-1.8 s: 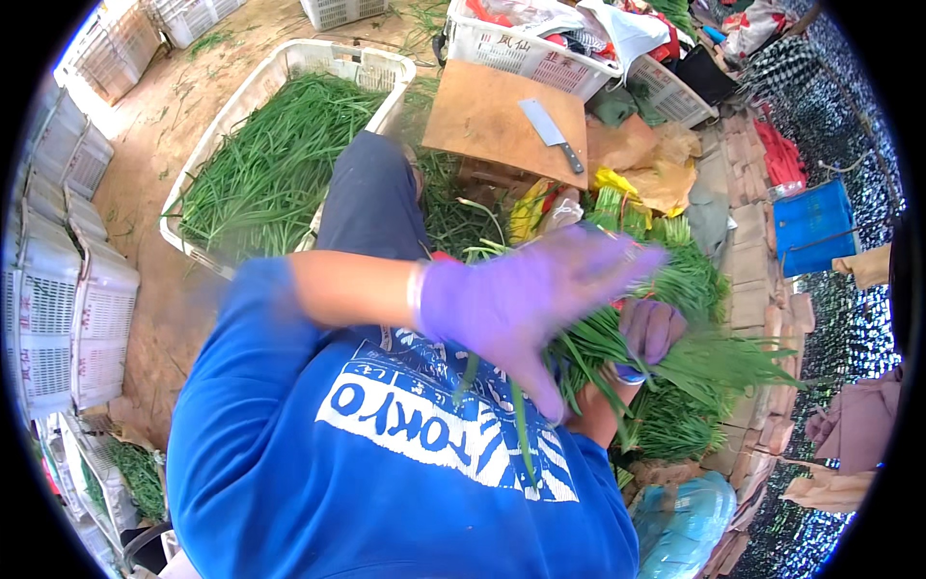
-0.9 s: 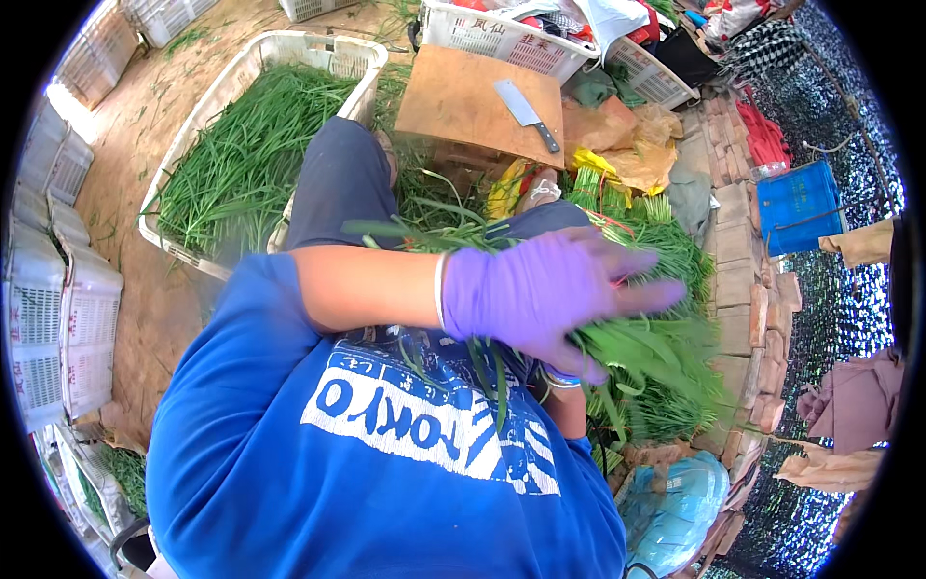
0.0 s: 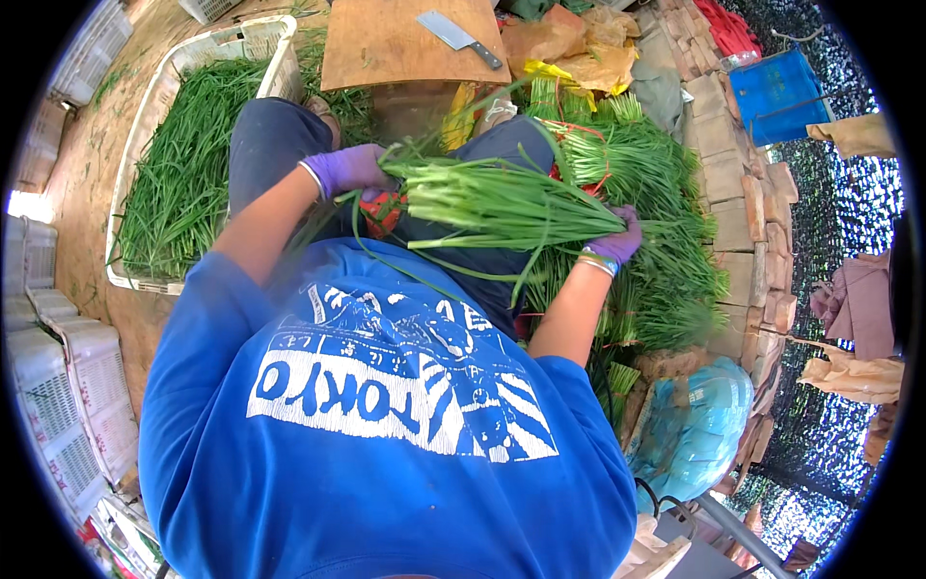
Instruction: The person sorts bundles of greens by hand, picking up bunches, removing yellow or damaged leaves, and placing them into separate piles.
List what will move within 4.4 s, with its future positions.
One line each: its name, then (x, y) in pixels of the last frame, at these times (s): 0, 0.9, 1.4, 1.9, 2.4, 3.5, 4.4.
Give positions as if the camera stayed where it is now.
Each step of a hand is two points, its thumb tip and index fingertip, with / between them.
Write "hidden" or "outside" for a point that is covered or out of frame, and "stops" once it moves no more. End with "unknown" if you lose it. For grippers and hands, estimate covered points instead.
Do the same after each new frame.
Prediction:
bunch of green garlic chives: (509, 206) (504, 171) (496, 171) (496, 172) (497, 171) (498, 168) (522, 178)
left hand: (395, 189)/(391, 192) (439, 145)/(452, 150) (347, 101)/(354, 108) (430, 171)/(421, 134) (420, 165)/(416, 133) (431, 167)/(429, 145) (459, 168)/(461, 156)
right hand: (631, 211)/(629, 209) (595, 223)/(578, 202) (598, 218)/(584, 198) (602, 221)/(591, 204) (601, 217)/(588, 202) (599, 217)/(585, 199) (628, 213)/(621, 202)

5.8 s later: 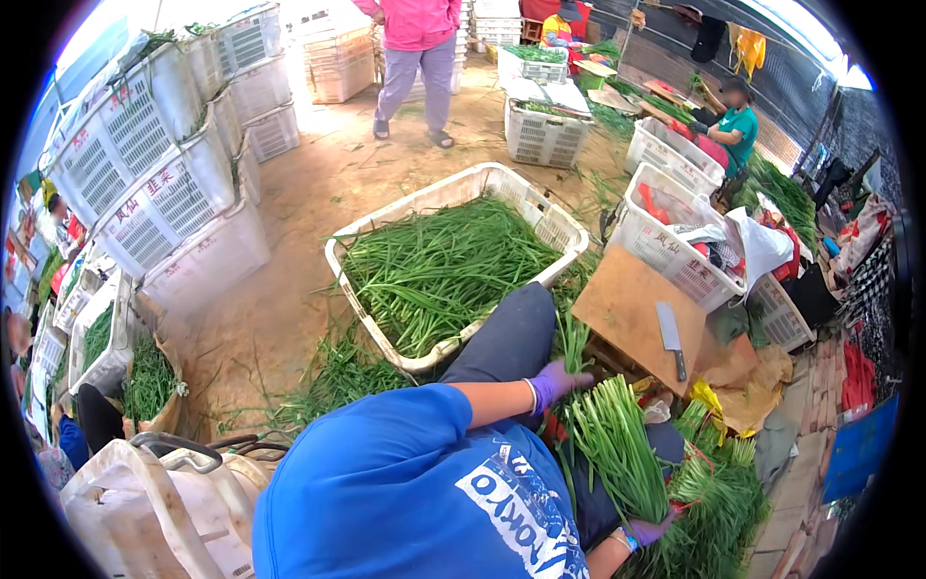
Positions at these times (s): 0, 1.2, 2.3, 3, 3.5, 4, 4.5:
left hand: (591, 371)/(584, 362) (541, 393)/(570, 381) (577, 409)/(584, 419) (560, 398)/(562, 397) (541, 313)/(554, 315) (543, 410)/(548, 408) (571, 377)/(563, 374)

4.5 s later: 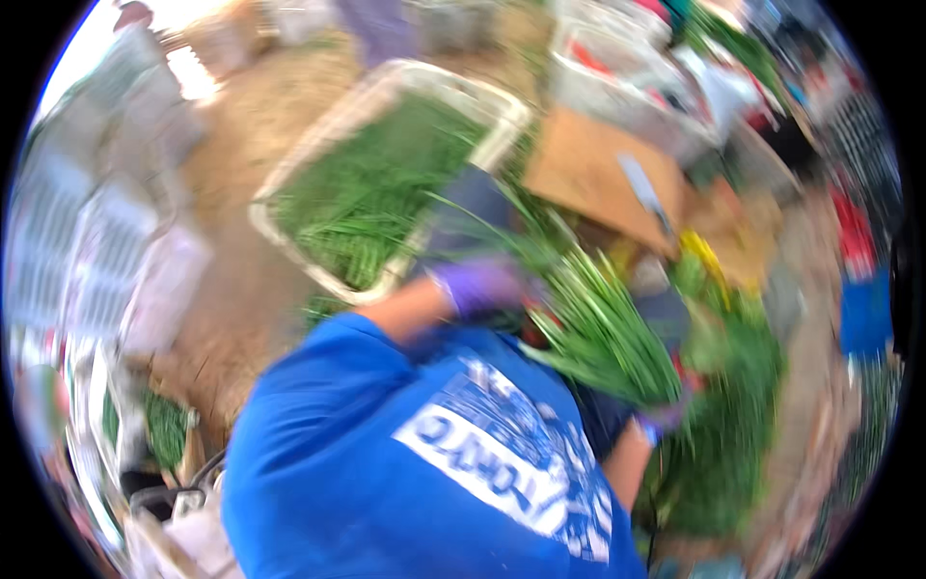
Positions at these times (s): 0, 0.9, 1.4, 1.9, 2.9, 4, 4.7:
bunch of green garlic chives: (608, 330) (609, 327) (605, 325) (609, 324) (655, 314) (819, 156) (787, 163)
left hand: (532, 266)/(524, 263) (552, 340)/(548, 330) (553, 335)/(561, 325) (558, 331)/(571, 323) (596, 324)/(603, 313) (734, 217)/outside (653, 258)/(662, 222)
right hand: (688, 379)/(685, 362) (679, 363)/(676, 348) (678, 363)/(673, 347) (680, 365)/(676, 348) (774, 338)/(782, 317) unknown

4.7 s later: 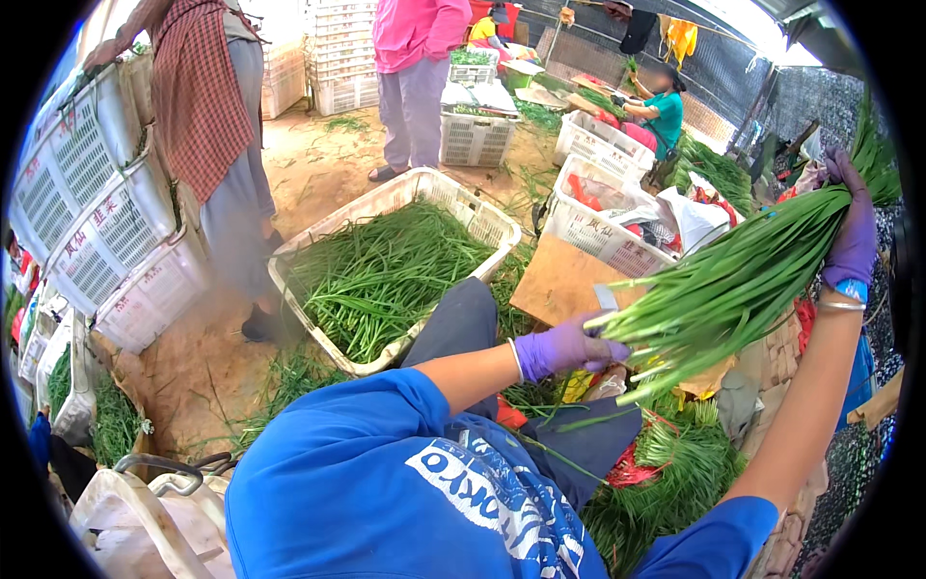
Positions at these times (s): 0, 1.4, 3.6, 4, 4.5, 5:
bunch of green garlic chives: (738, 282) (721, 285) (660, 347) (657, 339) (666, 345) (686, 329)
left hand: (627, 358)/(637, 333) (600, 348)/(604, 330) (586, 366)/(585, 360) (581, 359)/(578, 353) (582, 370)/(580, 365) (569, 356)/(575, 365)
right hand: (841, 155)/(828, 147) (812, 177)/(806, 183) (783, 260)/(796, 247) (779, 262)/(792, 247) (803, 272)/(806, 251) unknown

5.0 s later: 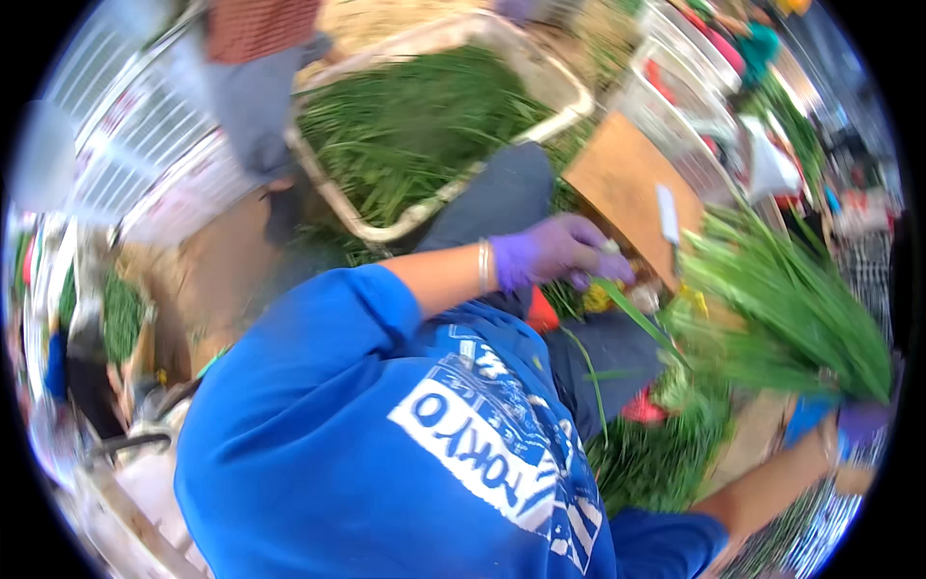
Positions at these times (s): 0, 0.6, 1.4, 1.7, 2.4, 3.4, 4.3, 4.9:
bunch of green garlic chives: (754, 283) (796, 278) (794, 322) (780, 354) (768, 370) (772, 372) (735, 364) (751, 356)
left hand: (618, 267)/(620, 276) (623, 222)/(626, 163) (680, 267)/(703, 175) (703, 286)/(699, 284) (666, 282)/(672, 289) (653, 296)/(663, 284) (503, 371)/(496, 377) (619, 314)/(653, 204)

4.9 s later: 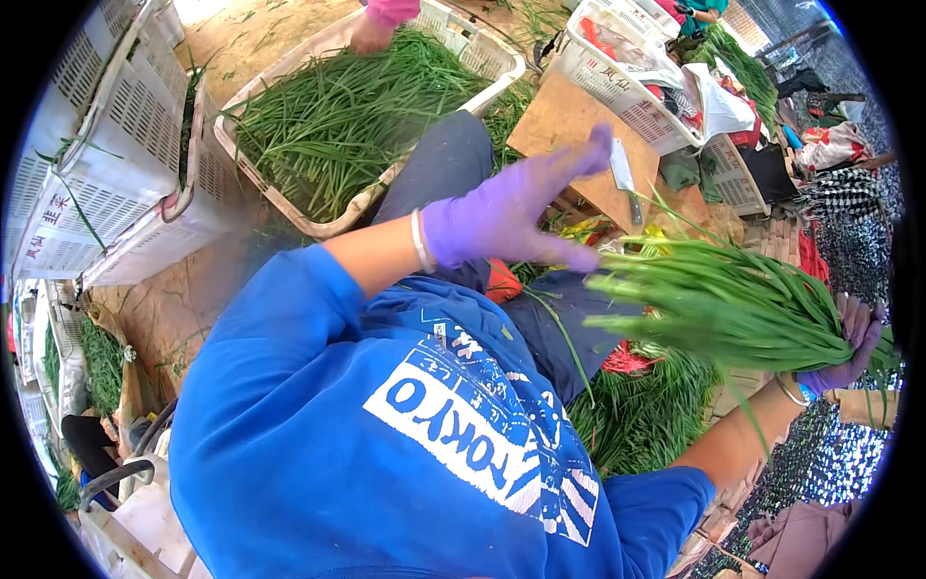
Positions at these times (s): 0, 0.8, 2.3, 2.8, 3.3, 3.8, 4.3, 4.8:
bunch of green garlic chives: (731, 307) (720, 307) (714, 282) (724, 285) (778, 273) (737, 184) (703, 113) (696, 128)
left hand: (588, 274)/(611, 160) (606, 266)/(608, 275) (602, 242)/(614, 235) (529, 196)/(537, 201) (536, 214)/(561, 228) (598, 247)/(608, 231) (637, 205)/(673, 194) (650, 176)/(663, 176)
right hand: (873, 325)/(876, 304) (883, 317)/(884, 303) (844, 311)/(844, 285) (849, 322)/(848, 303) (876, 253)/(872, 249) unknown

